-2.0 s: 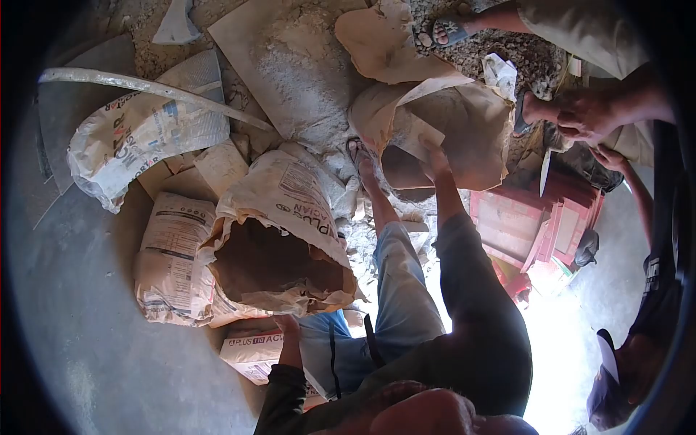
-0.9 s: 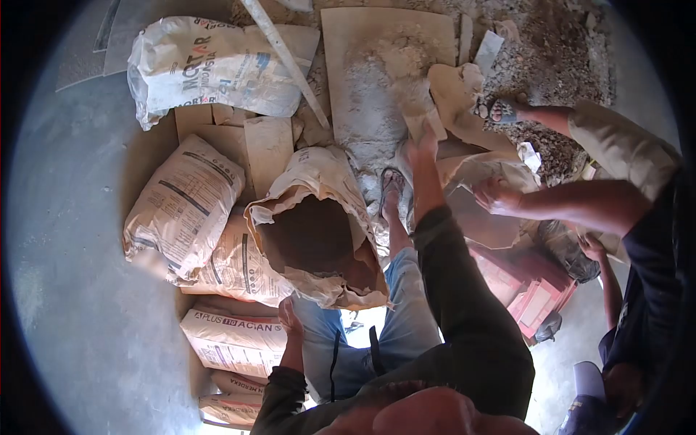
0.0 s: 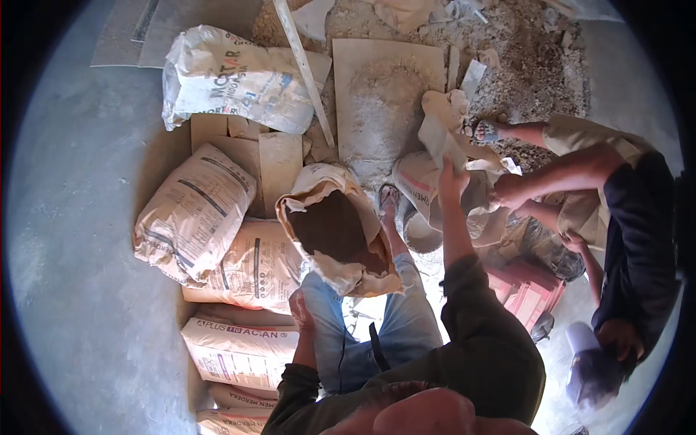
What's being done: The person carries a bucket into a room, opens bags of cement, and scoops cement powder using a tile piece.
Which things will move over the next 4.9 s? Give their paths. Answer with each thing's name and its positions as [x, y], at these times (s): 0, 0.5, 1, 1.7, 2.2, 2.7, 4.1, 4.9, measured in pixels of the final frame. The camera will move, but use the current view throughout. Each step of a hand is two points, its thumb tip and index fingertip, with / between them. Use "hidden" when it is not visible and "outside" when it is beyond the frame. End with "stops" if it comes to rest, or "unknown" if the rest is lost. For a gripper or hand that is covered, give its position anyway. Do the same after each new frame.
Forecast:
rectangular tile piece: [440, 141] [449, 312] [437, 295] [421, 259] hidden hidden [511, 338] [628, 273]
dark mortar bucket: [421, 231] [421, 231] [421, 231] [421, 231] [421, 231] [421, 231] [494, 316] [593, 279]
left hand: [300, 297]/[300, 289] [238, 319]/[245, 309] [245, 330]/[252, 320] [268, 312]/[272, 310] [265, 313]/[259, 306] [269, 314]/[274, 313] [365, 316]/[355, 293] [309, 319]/[300, 309]
right hand: [447, 152]/[451, 151] [449, 326]/[453, 320] [445, 296]/[448, 296] [427, 257]/[429, 253] [437, 267]/[438, 265] [439, 271]/[438, 268] [531, 352]/[533, 333] [634, 294]/[629, 278]

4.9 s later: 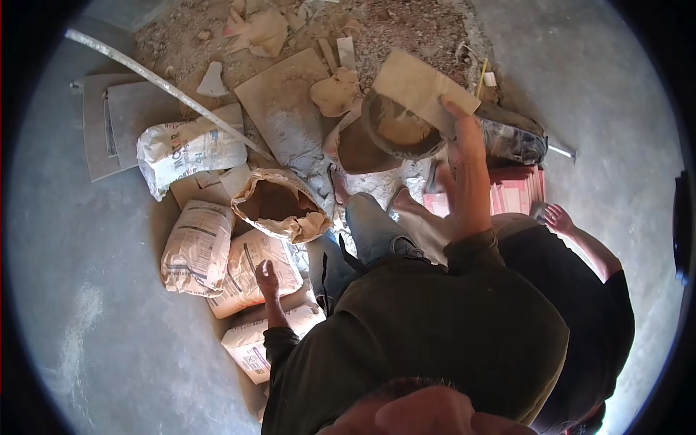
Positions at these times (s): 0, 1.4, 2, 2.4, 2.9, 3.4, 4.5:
rectangular tile piece: [424, 91] [550, 80] outside outside [308, 9] [302, 21] [301, 24]
dark mortar bucket: [402, 122] [539, 101] [470, 8] outside [321, 19] [316, 28] [313, 31]
torn brown sack paper: [335, 94] [335, 94] [335, 94] [335, 94] [335, 94] [333, 87] [368, 83]
left hand: [269, 262]/[265, 261] [374, 201]/[362, 202] [417, 95]/[408, 101] [416, 76]/[409, 87] [357, 62]/[347, 70] [329, 97]/[318, 103] [349, 86]/[338, 91]
right hand: [447, 99]/[446, 94] [562, 90]/[557, 86] outside outside [310, 2]/[309, 3] [303, 13]/[303, 14] [301, 16]/[299, 16]

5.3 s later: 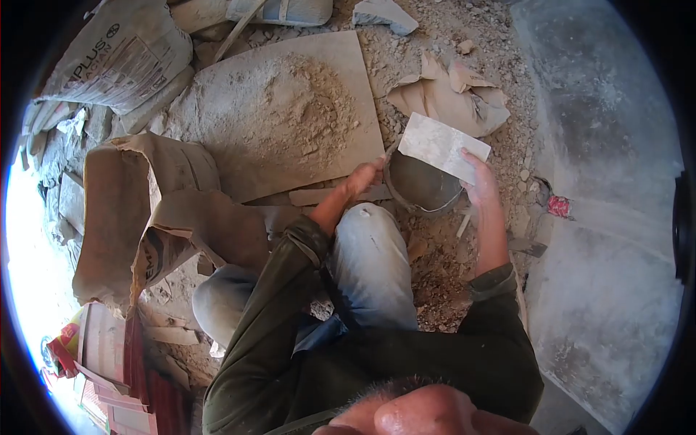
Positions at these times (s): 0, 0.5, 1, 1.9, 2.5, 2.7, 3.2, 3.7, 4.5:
rectangular tile piece: [443, 147] [464, 168] [479, 155] [345, 111] [348, 103] [339, 89] [307, 73] [290, 77] [340, 72]
left hand: [384, 159]/[385, 172] [392, 167]/[392, 181] [392, 168]/[390, 186] [315, 198]/[298, 186] [317, 238]/[294, 217] [313, 238]/[290, 217] [308, 256]/[286, 230] [301, 266]/[276, 242] [298, 264]/[275, 239]
right hand: [464, 152]/[462, 150] [480, 173]/[478, 168] [491, 168]/[492, 166] [350, 114]/[349, 115] [347, 102]/[349, 101] [339, 90]/[345, 93] [314, 67]/[317, 60] [300, 76]/[300, 70] [335, 72]/[335, 71]

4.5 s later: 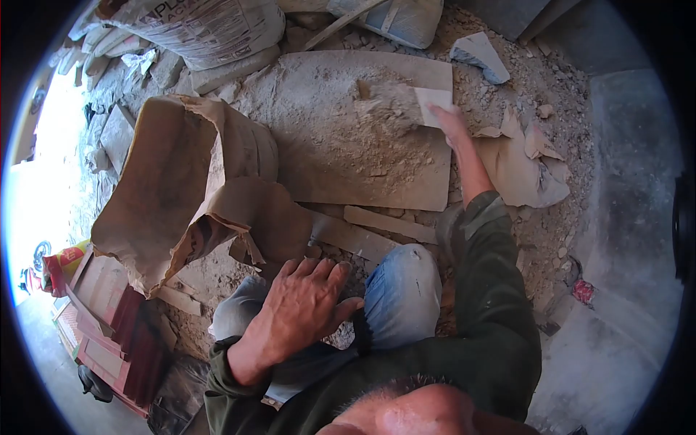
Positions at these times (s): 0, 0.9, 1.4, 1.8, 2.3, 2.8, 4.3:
rectangular tile piece: [433, 107] [421, 120] [429, 171] [421, 120] [403, 177] [416, 114] [446, 159]
left hand: [357, 302]/[340, 269] [364, 295]/[350, 262] [360, 290]/[345, 258] [365, 294]/[351, 260] [355, 293]/[335, 265] [361, 291]/[341, 263] [373, 279]/[363, 247]
right hand: [429, 105]/[428, 103] [420, 119]/[421, 119] [435, 171]/[435, 171] [424, 129]/[425, 133] [403, 181]/[404, 175] [414, 136]/[422, 127] [467, 177]/[464, 168]

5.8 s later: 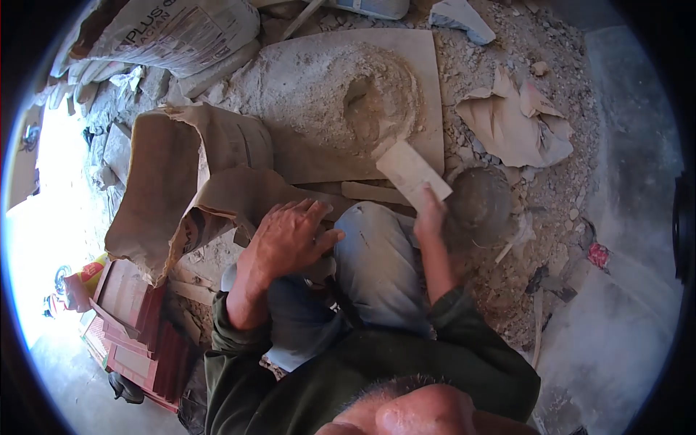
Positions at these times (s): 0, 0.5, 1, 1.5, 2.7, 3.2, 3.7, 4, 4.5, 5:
rectangular tile piece: [412, 175] [381, 127] [417, 127] [500, 226] [411, 94] [411, 91] [516, 201] [504, 215] [512, 200] [396, 150]
left hand: [337, 236]/[322, 212] [324, 242]/[305, 223] [341, 233]/[327, 203] [355, 226]/[341, 199] [323, 268]/[307, 242] [339, 248]/[324, 220] [348, 233]/[339, 202] [355, 228]/[343, 204] [346, 222]/[332, 198] [318, 237]/[302, 217]
right hand: [430, 187]/[428, 184] [384, 122]/[378, 122] [437, 143]/[434, 135] [511, 238]/[511, 236] [406, 91]/[405, 89] [431, 95]/[427, 90] [532, 209]/[530, 202] [518, 222]/[519, 218] [521, 214]/[522, 211] [398, 147]/[399, 149]

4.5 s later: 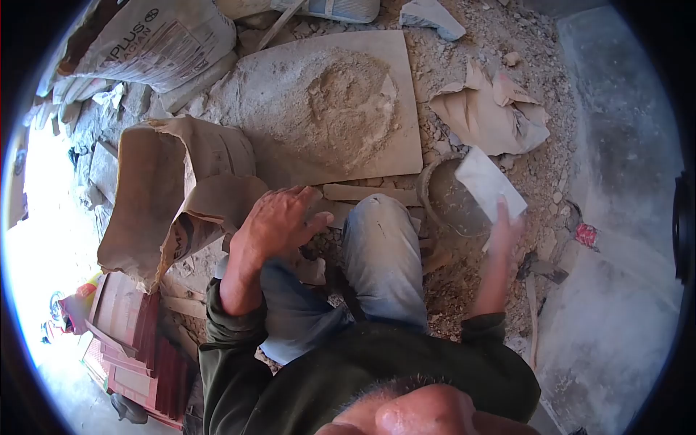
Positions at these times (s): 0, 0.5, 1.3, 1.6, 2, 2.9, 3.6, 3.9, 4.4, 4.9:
rectangular tile piece: [489, 185] [374, 149] [439, 144] [478, 202] [473, 201] [348, 170] [371, 122] [467, 182] [485, 222] [474, 163]
left hand: [327, 217]/[313, 196] [302, 233]/[285, 216] [324, 215]/[318, 189] [334, 205]/[323, 180] [331, 204]/[315, 188] [282, 232]/[270, 216] [305, 220]/[299, 202] [316, 202]/[311, 179] [330, 191]/[321, 174] [314, 196]/[306, 178]
right hand: [499, 197]/[501, 195] [376, 146]/[377, 148] [460, 162]/[456, 152] [494, 212]/[494, 207] [479, 210]/[481, 211] [350, 171]/[350, 169] [393, 136]/[390, 130] [482, 202]/[479, 193] [497, 233]/[497, 231] [489, 178]/[491, 172]

